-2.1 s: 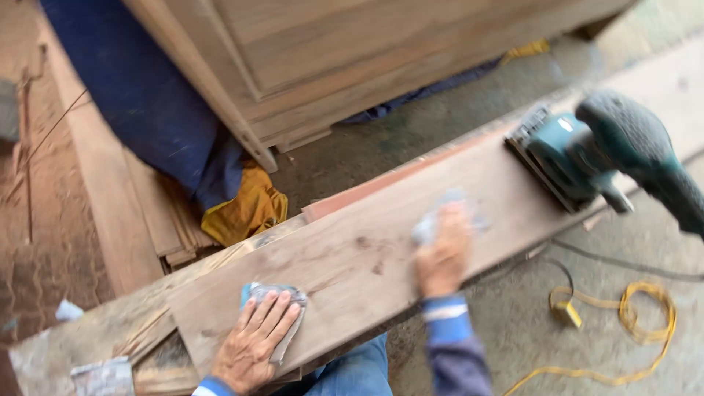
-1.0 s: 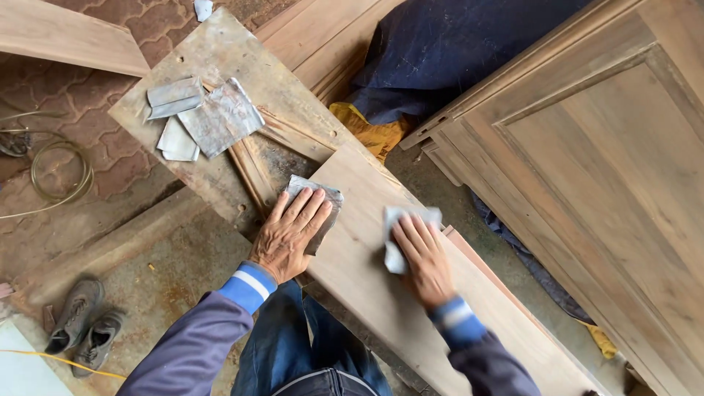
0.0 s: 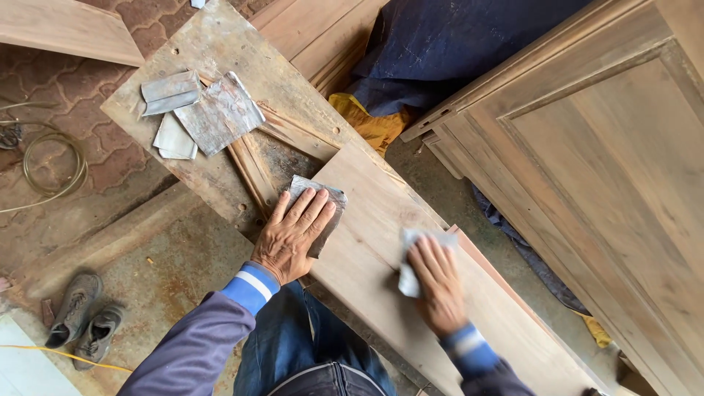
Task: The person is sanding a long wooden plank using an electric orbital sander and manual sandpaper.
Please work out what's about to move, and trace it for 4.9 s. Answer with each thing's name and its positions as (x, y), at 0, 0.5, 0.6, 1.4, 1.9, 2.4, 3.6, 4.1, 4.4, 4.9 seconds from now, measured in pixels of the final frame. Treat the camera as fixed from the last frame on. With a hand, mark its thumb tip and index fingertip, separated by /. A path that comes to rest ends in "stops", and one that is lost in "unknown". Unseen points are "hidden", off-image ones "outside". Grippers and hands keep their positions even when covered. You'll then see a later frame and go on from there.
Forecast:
pale grey sandpaper sheet: (424, 256) (413, 252) (378, 217) (452, 270) (428, 228) (509, 325) hidden hidden (363, 214) (400, 267)
folded dark sandpaper with blue backing: (319, 206) (316, 208) (320, 208) (302, 193) (295, 186) (416, 265) (375, 196) (345, 227) (294, 191) (281, 185)
left hand: (313, 248)/(331, 202) (316, 244)/(328, 202) (318, 241)/(328, 202) (311, 225)/(306, 181) (305, 227)/(303, 175) (401, 282)/(435, 261) (418, 235)/(403, 203) (360, 249)/(363, 229) (316, 207)/(287, 179) (306, 205)/(278, 178)
right hand: (423, 276)/(414, 244) (415, 278)/(406, 241) (387, 256)/(374, 213) (430, 275)/(435, 248) (416, 262)/(426, 218) (492, 338)/(508, 318) unknown

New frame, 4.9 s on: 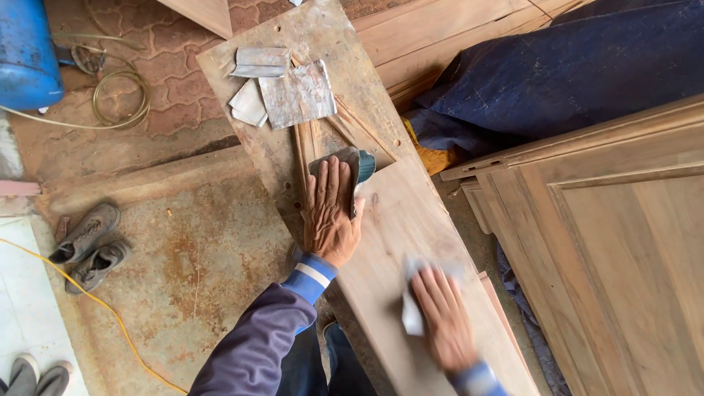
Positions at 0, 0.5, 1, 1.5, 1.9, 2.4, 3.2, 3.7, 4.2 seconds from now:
pale grey sandpaper sheet: (427, 289) (449, 336) (404, 299) (344, 258) (335, 237) (346, 244) (340, 223) (424, 358) (416, 344)
folded dark sandpaper with blue backing: (345, 172) (328, 189) (319, 164) (325, 172) (341, 166) (305, 159) (343, 162) stops
left hand: (363, 198)/(345, 165) (343, 205)/(331, 179) (309, 171)/(316, 175) (308, 167)/(331, 175) (324, 163)/(339, 169) (292, 156)/(310, 167) (336, 157)/(328, 184) (335, 147)/(324, 177) (336, 153)/(327, 173)
right hand: (426, 310)/(418, 275) (441, 348)/(437, 319) (403, 314)/(387, 279) (345, 286)/(329, 246) (337, 274)/(322, 235) (345, 274)/(329, 238) (341, 258)/(327, 219) (417, 370)/(415, 340) (412, 362)/(399, 330)

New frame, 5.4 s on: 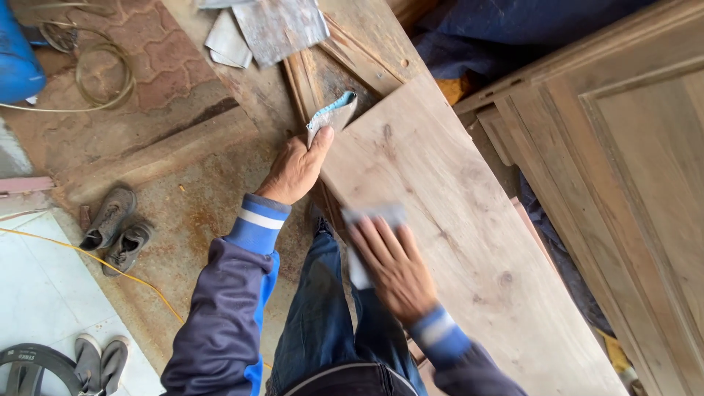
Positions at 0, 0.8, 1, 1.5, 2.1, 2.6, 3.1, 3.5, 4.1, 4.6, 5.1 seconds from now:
pale grey sandpaper sheet: (371, 239) (458, 262) (532, 321) (533, 313) (529, 322) (524, 323) (435, 130) (477, 199) (446, 155) (500, 267) (501, 229)
folded dark sandpaper with blue backing: (332, 117) (338, 166) (437, 271) (443, 260) (504, 261) (507, 243) (354, 130) (344, 125) (347, 121) (349, 122) (375, 116)
left hand: (328, 130)/(316, 164) (361, 186)/(349, 163) (417, 289)/(435, 259) (431, 268)/(429, 229) (478, 266)/(503, 241) (473, 248)/(496, 220) (366, 165)/(347, 121) (363, 160)/(341, 113) (361, 158)/(343, 112) (364, 154)/(349, 113) (383, 152)/(381, 109)
right hand: (380, 274)/(361, 234) (449, 271)/(452, 249) (516, 314)/(527, 304) (508, 328)/(528, 307) (502, 341)/(528, 314) (498, 345)/(522, 313) (430, 171)/(426, 123) (462, 227)/(462, 179) (436, 187)/(436, 139) (473, 283)/(491, 245) (473, 245)/(509, 215)

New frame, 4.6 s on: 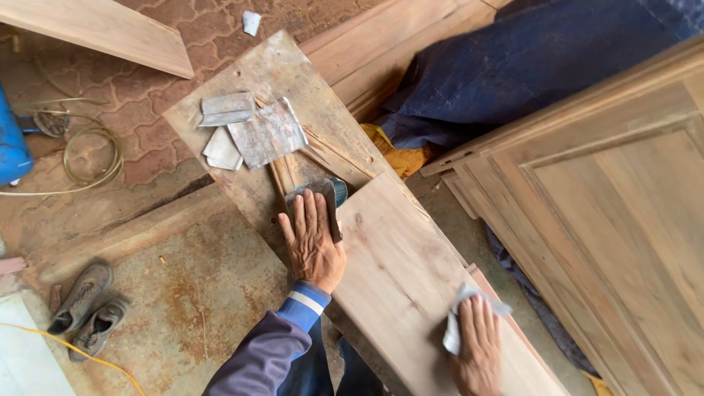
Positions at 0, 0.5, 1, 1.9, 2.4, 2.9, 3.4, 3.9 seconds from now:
pale grey sandpaper sheet: (473, 312) (467, 276) (410, 254) outside outside outside outside (386, 331)
folded dark sandpaper with blue backing: (318, 202) (339, 194) (344, 191) (357, 199) (435, 316) (345, 232) (345, 233) (346, 224)
left hand: (335, 227)/(317, 195) (351, 223)/(344, 188) (353, 220)/(345, 185) (372, 242)/(376, 210) (420, 340)/(442, 320) (358, 255)/(346, 224) (358, 256)/(347, 223) (361, 253)/(351, 218)
right hand: (454, 330)/(461, 293) (447, 294)/(471, 264) (397, 283)/(428, 250) outside outside outside outside (386, 368)/(386, 326)

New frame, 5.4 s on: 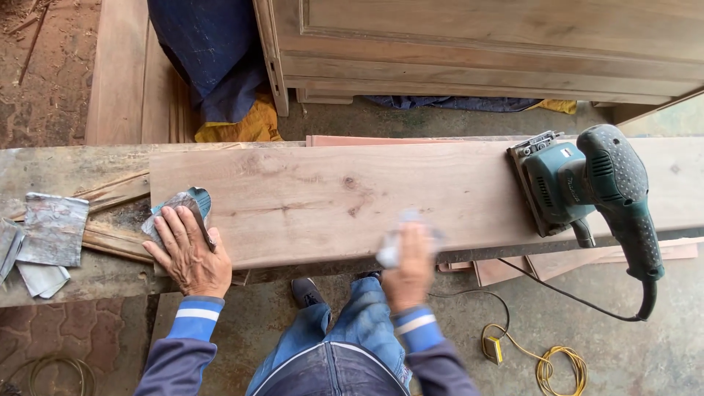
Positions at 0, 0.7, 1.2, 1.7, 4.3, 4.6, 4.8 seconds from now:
pale grey sandpaper sheet: (407, 240) (345, 259) (348, 255) (341, 256) hidden (478, 182) (466, 200)
folded dark sandpaper with blue backing: (180, 216) (183, 212) (183, 215) (183, 211) (231, 284) (442, 227) (441, 234)
left hand: (214, 229)/(180, 206) (217, 230)/(181, 207) (217, 229)/(183, 206) (217, 228)/(183, 204) (244, 281)/(212, 290) (467, 250)/(448, 227) (509, 269)/(467, 240)
right hand: (401, 252)/(407, 232) (366, 273)/(360, 242) (367, 267)/(367, 235) (354, 271)/(350, 240) unknown

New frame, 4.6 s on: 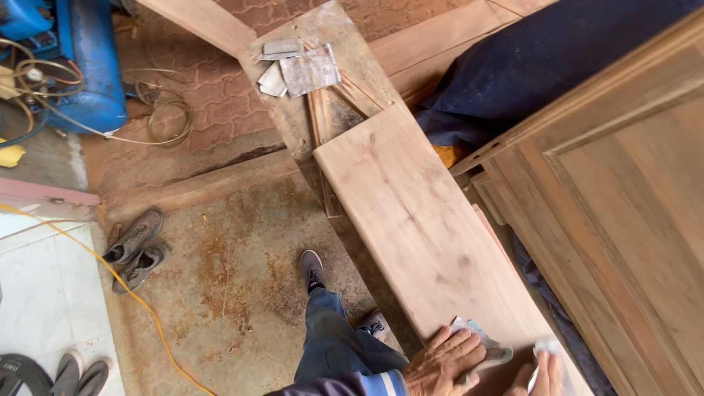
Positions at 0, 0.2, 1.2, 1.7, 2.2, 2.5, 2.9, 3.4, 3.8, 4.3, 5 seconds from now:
pale grey sandpaper sheet: (546, 358) (522, 353) hidden hidden hidden hidden hidden hidden hidden hidden hidden
folded dark sandpaper with blue backing: (480, 343) (490, 338) outside outside (431, 275) (389, 179) (466, 149) (502, 214) (429, 68) (430, 66) (572, 289)
teal electric orbital sander: outside outside outside outside (451, 303) (400, 191) (453, 171) (487, 226) (416, 62) (412, 60) (532, 308)
left hand: (477, 378)/(481, 351) outside/(499, 367) outside outside (428, 257)/(436, 259) (383, 158)/(389, 160) (473, 161)/(461, 138) (493, 209)/(495, 190) (422, 61)/(418, 53) (430, 61)/(420, 53) (570, 283)/(555, 267)
right hand: (556, 361)/(556, 338) (533, 363)/(538, 345) unknown

